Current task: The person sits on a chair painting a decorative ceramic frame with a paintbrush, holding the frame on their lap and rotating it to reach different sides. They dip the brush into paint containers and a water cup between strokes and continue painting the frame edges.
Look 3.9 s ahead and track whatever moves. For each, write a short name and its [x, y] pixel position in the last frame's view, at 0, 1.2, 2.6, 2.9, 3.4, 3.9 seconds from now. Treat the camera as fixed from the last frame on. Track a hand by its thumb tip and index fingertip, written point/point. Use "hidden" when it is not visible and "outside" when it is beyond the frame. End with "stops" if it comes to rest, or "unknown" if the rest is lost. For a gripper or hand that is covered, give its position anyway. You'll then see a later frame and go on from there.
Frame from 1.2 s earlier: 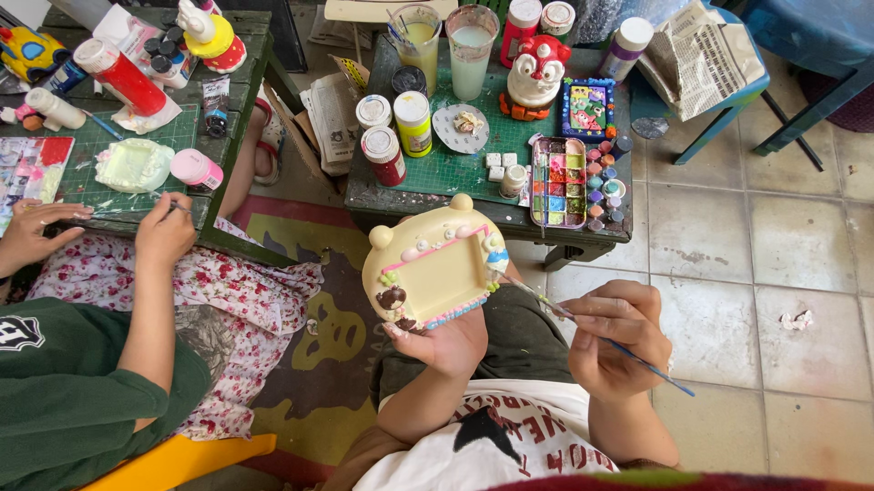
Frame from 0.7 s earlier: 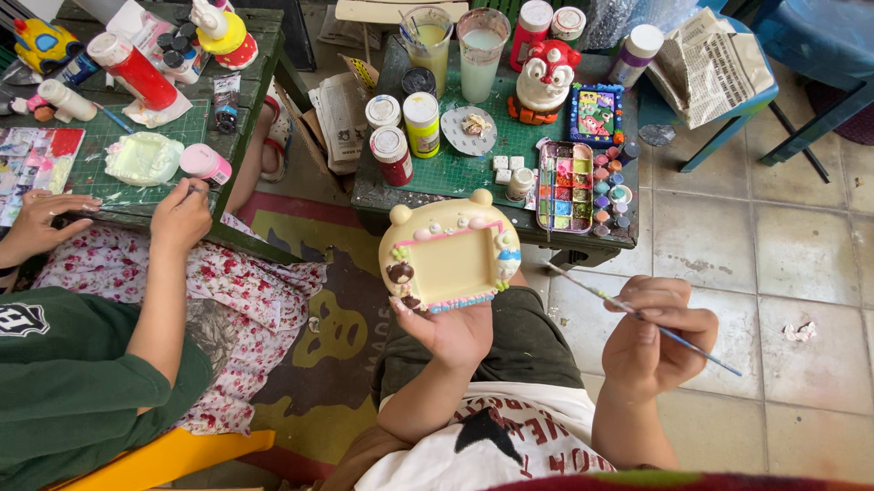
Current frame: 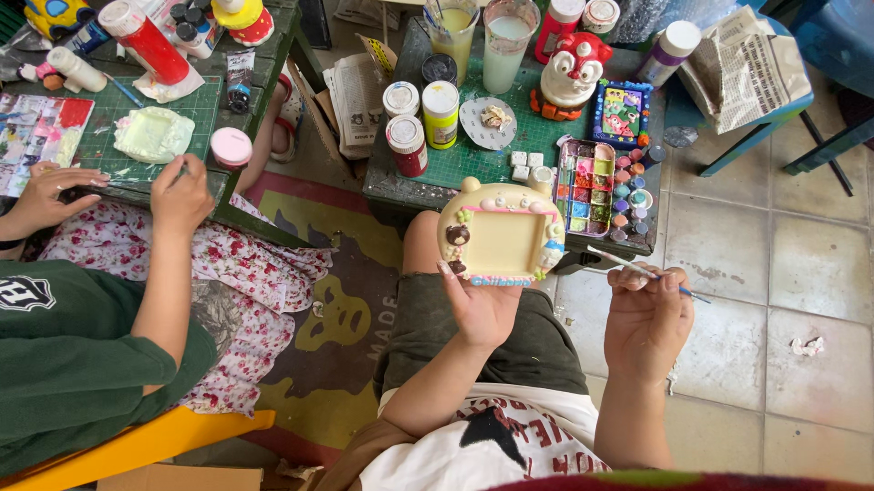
cream bear-shaped ceramic frame: [500, 237] [494, 227] [500, 235] [479, 226] [474, 225] [496, 228]
thin blue-handled paintbrush: [647, 278] [643, 294] [648, 299] [662, 281] [650, 251] [543, 67]
left hand: [440, 263]/[475, 220] [445, 244]/[474, 200] [458, 237]/[488, 211] [426, 234]/[451, 208] [417, 229]/[442, 200] [455, 237]/[486, 212]
right hand: [674, 280]/[655, 289] [667, 300]/[655, 299] [648, 297]/[650, 297] [669, 283]/[668, 282] [660, 252]/[658, 251] [548, 63]/[555, 57]

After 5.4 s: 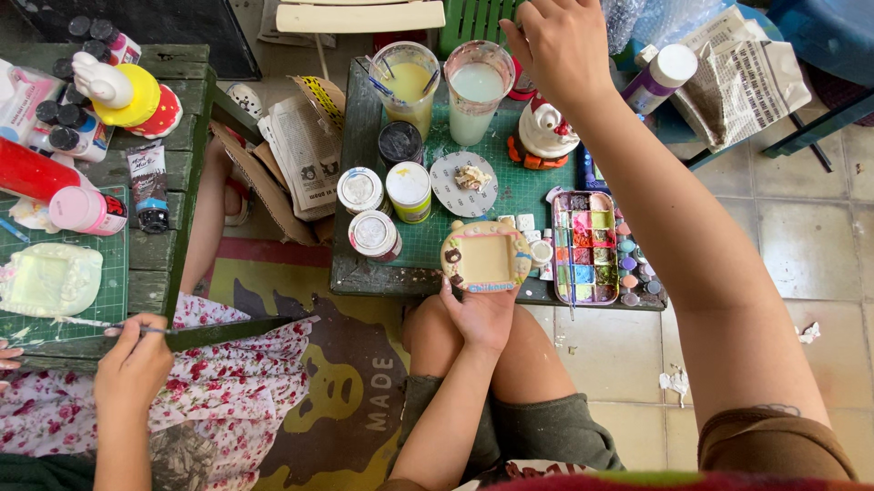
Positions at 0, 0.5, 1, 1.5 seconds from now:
thin blue-handled paintbrush: hidden [529, 144] [495, 164] [504, 164]
left hand: [435, 274]/[467, 239] [150, 257]/[137, 269] [152, 243]/[141, 261] [150, 260]/[137, 271]
right hand: [517, 25]/[532, 33] [547, 129]/[548, 130] [493, 153]/[508, 157] [505, 160]/[506, 163]

